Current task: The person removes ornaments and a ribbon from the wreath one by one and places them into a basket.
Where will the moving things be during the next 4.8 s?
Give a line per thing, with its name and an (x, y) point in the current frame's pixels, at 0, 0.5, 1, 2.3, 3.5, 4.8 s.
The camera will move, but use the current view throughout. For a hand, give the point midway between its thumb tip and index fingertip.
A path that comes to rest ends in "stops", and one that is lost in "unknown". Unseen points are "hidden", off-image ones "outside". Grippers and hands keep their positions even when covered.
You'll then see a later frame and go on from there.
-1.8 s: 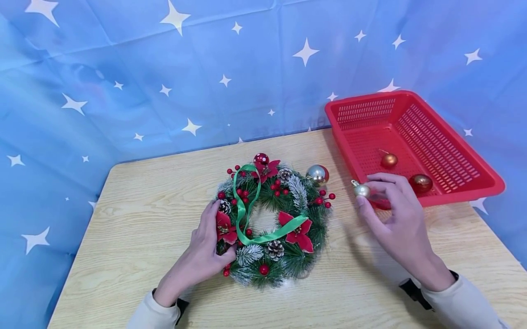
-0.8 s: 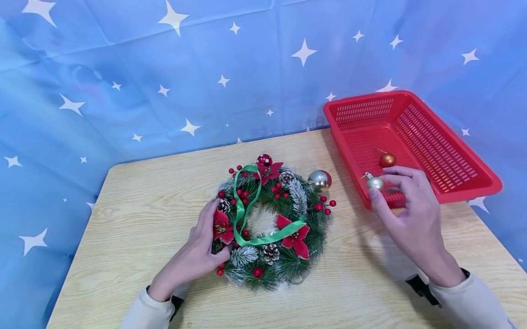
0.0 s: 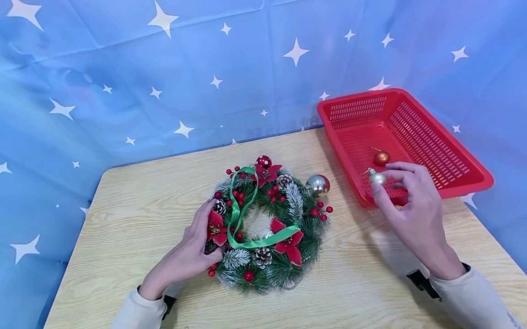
small pale gold ball ornament: (377, 180) (377, 172) (374, 165) (375, 168) (374, 171) (376, 175)
right hand: (386, 184) (383, 176) (378, 169) (381, 174) (379, 177) (369, 171)

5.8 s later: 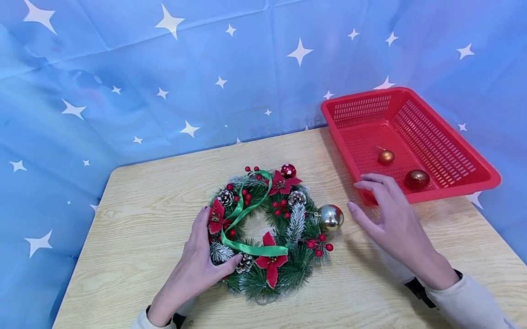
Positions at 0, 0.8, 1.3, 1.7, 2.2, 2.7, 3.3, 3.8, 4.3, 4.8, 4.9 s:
right hand: (359, 198) (351, 201) (344, 208) (339, 213) (336, 216) (332, 222) (330, 229) (331, 228) (332, 224) (337, 218) (338, 217)

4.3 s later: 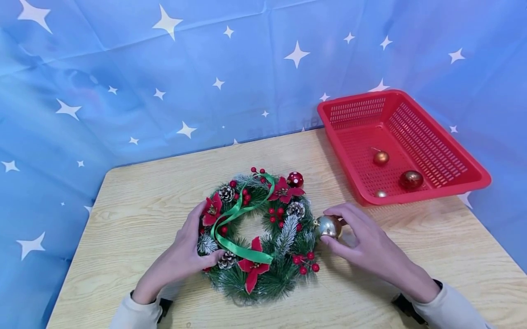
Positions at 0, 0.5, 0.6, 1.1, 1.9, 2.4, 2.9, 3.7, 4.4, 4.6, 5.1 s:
large shiny gold ball ornament: (329, 228) (331, 221) (333, 221) (339, 215) (347, 199) (351, 191) (357, 186) (362, 180) (364, 164) (364, 161) (367, 158)
right hand: (330, 228) (334, 222) (336, 221) (343, 216) (351, 200) (356, 192) (363, 186) (369, 181) (367, 165) (367, 162) (371, 160)

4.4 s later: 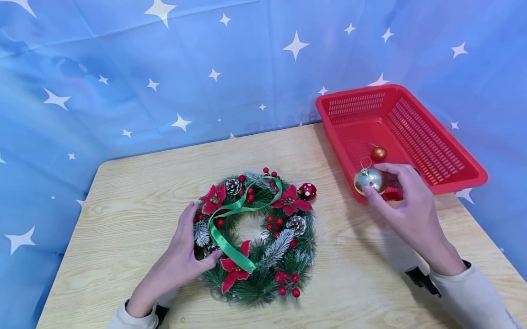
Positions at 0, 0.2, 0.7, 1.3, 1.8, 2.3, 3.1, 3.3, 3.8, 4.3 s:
large shiny gold ball ornament: (370, 182) (371, 178) (376, 175) (375, 169) (375, 168) (376, 168) (377, 169) (374, 170) (358, 164) (358, 164)
right hand: (376, 181) (377, 177) (382, 175) (379, 170) stops

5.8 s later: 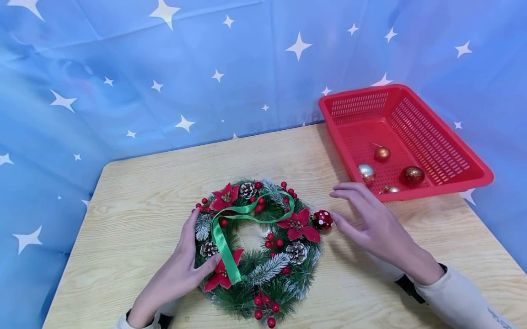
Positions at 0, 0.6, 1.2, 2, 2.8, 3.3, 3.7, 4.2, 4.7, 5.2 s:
red polka-dot ball ornament: (323, 220) (323, 220) (327, 226) (327, 227) (328, 228) (329, 229) (337, 225) (339, 219) (344, 214) (350, 206)
left hand: (216, 230) (215, 227) (215, 226) (214, 225) (215, 224) (213, 222) stops
right hand: (339, 207) (334, 213) (333, 220) (330, 227) (330, 230) (331, 231) (337, 229) (339, 225) (344, 216) (350, 210)

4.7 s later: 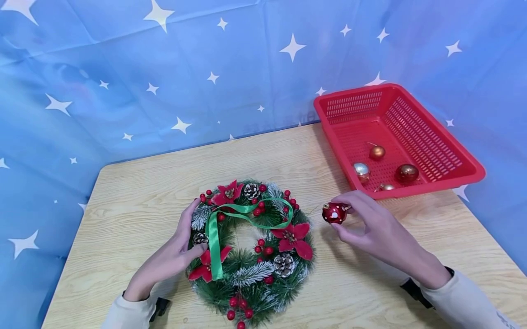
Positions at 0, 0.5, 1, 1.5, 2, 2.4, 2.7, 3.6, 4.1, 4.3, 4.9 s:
red polka-dot ball ornament: (334, 213) (339, 206) (348, 199) (357, 190) (366, 184) (369, 181) (373, 179) (374, 178) (374, 178) (373, 179) (365, 182)
right hand: (339, 215) (345, 209) (354, 201) (364, 191) (373, 186) (378, 182) (380, 181) (382, 179) (382, 179) (380, 180) (368, 181)

